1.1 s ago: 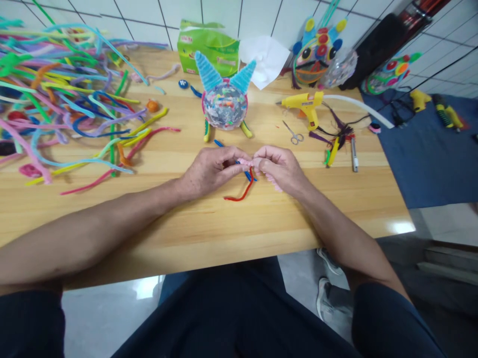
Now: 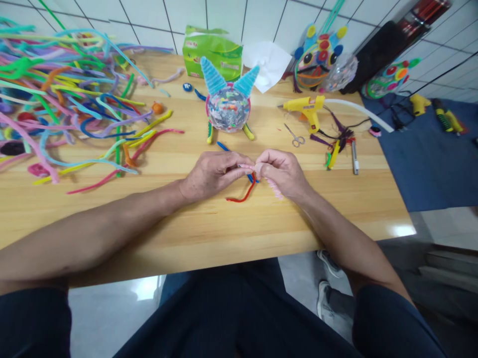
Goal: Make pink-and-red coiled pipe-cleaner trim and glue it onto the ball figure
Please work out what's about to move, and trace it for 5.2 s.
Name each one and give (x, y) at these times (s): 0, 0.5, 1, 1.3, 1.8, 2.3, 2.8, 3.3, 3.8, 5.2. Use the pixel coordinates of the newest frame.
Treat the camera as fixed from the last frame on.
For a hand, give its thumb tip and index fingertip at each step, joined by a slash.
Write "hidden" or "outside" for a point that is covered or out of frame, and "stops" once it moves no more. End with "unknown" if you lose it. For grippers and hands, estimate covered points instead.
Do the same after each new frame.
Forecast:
pink coiled pipe cleaner: (258, 172) (256, 161) (255, 165) (251, 156) (244, 159) (246, 162) (235, 166) (243, 162) (247, 163) (253, 151)
left hand: (252, 173)/(253, 169) (249, 165)/(249, 156) (251, 169)/(252, 165) (247, 158)/(245, 153) (250, 164)/(248, 160) (238, 151)/(246, 144) (259, 165)/(248, 173) (253, 162)/(247, 167) (259, 165)/(249, 172) (257, 155)/(248, 160)
right hand: (253, 169)/(258, 173) (252, 162)/(259, 167) (249, 166)/(257, 171) (256, 162)/(257, 161) (256, 160)/(255, 160) (261, 155)/(261, 153) (251, 163)/(251, 164) (251, 160)/(254, 158) (249, 162)/(253, 164) (260, 149)/(263, 150)

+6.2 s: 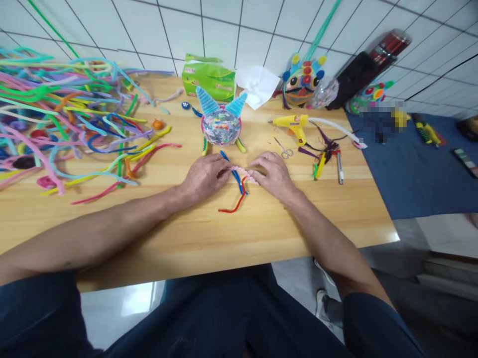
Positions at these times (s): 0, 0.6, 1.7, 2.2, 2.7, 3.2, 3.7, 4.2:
pink coiled pipe cleaner: (243, 173) (239, 163) (224, 174) (222, 174) (226, 171) (221, 172) (224, 168) (231, 161)
left hand: (229, 169)/(232, 170) (237, 171)/(244, 160) (215, 178)/(224, 173) (223, 182)/(226, 170) (224, 187)/(223, 158) (221, 174)/(222, 174) (218, 171)/(218, 169) (218, 174)/(216, 159)
right hand: (251, 168)/(249, 167) (241, 166)/(245, 174) (223, 175)/(232, 181) (222, 177)/(230, 181) (228, 173)/(234, 179) (218, 171)/(223, 177) (227, 166)/(227, 172) (242, 161)/(243, 169)

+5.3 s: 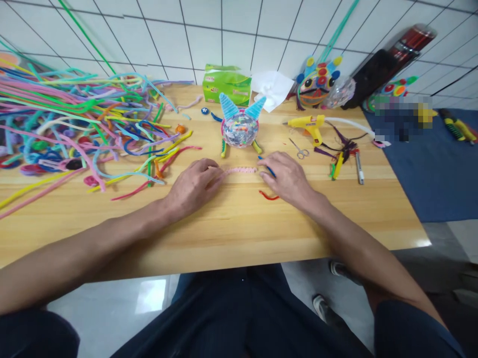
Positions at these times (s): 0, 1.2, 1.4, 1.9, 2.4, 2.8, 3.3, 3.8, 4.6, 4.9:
pink coiled pipe cleaner: (241, 171) (233, 174) (230, 173) (237, 175) (235, 179) (231, 178) (230, 176) (230, 180) stops
short red pipe cleaner: (270, 198) (270, 198) (270, 198) (270, 198) (270, 198) (270, 198) (270, 198) (270, 198) (240, 189) (238, 176)
left hand: (221, 178)/(223, 174) (221, 175)/(232, 178) (221, 175)/(230, 176) (218, 176)/(228, 178) (219, 176)/(228, 178) (227, 181)/(231, 178) (229, 181)/(230, 175) (223, 174)/(223, 164) (234, 194)/(237, 192) (228, 177)/(226, 188)
right hand: (262, 170)/(256, 167) (244, 173)/(239, 179) (243, 173)/(240, 179) (256, 176)/(253, 172) (257, 175)/(253, 174) (240, 187)/(239, 183) (262, 165)/(263, 164) (277, 169)/(279, 168) (250, 191)/(248, 192) (248, 176)/(253, 181)

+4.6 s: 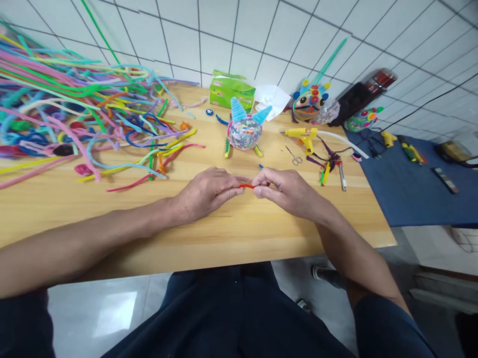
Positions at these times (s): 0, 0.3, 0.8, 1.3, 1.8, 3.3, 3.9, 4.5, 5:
short red pipe cleaner: (247, 186) (245, 174) (247, 170) (248, 166) (244, 168) (239, 181) stops
left hand: (243, 190)/(243, 189) (235, 175)/(231, 186) (236, 177)/(230, 188) (237, 174)/(230, 185) (230, 173)/(223, 179) (226, 180)/(225, 183) (224, 179)/(227, 179) (222, 178)/(225, 180) (230, 183)/(233, 182)
right hand: (257, 188)/(254, 189) (254, 175)/(257, 180) (262, 160)/(263, 165) (268, 162)/(263, 166) (264, 168)/(263, 172) (249, 181)/(247, 183) (250, 178)/(244, 181) (251, 180)/(244, 181) (240, 183)/(237, 184)

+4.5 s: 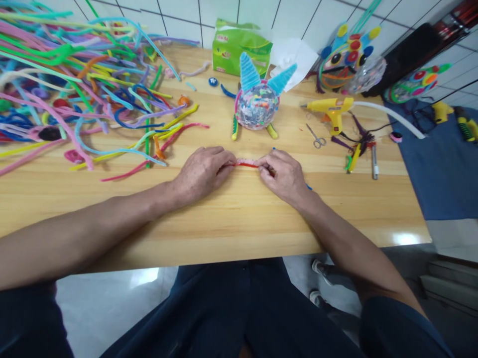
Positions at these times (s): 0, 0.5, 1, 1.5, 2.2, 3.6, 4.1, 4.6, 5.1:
short red pipe cleaner: (247, 165) (248, 169) (244, 181) (253, 168) (255, 167) (255, 161) (256, 160) (259, 174) (251, 173)
left hand: (230, 165)/(234, 166) (239, 172)/(243, 170) (241, 180)/(237, 188) (239, 170)/(236, 177) (240, 168)/(238, 174) (237, 158)/(235, 165) (234, 160)/(232, 164) (233, 172)/(235, 176) (227, 176)/(231, 176)
right hand: (263, 166)/(255, 168) (251, 171)/(247, 172) (248, 180)/(248, 191) (267, 168)/(266, 174) (267, 166)/(263, 170) (268, 161)/(260, 163) (274, 161)/(276, 166) (279, 170)/(279, 175) (277, 167)/(276, 168)

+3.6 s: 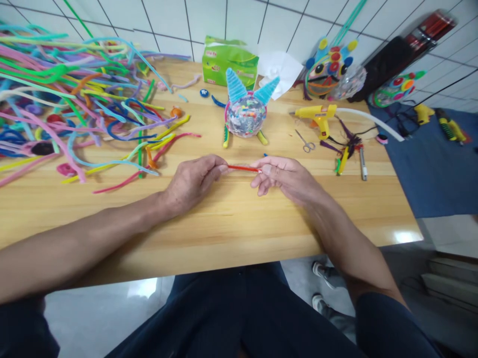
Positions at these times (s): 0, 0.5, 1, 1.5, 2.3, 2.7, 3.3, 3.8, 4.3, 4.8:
short red pipe cleaner: (243, 168) (246, 167) (249, 180) (243, 179) (240, 180) (240, 180) (229, 180) (222, 182) stops
yellow hot glue gun: (318, 114) (318, 114) (318, 114) (318, 114) (315, 116) (280, 157) (261, 168) (251, 172) stops
left hand: (227, 166)/(226, 172) (225, 167)/(223, 171) (225, 179)/(227, 183) (219, 183)/(223, 183) (213, 186)/(219, 185) (220, 192)/(227, 180) (217, 184)/(215, 189) stops
right hand: (256, 168)/(250, 169) (263, 167)/(266, 172) (270, 175)/(270, 180) (268, 172)/(267, 173) (313, 125)/(320, 125) (280, 172)/(286, 165) (266, 181)/(268, 180) (259, 183)/(277, 189) (260, 185)/(271, 191) (260, 185)/(270, 190)

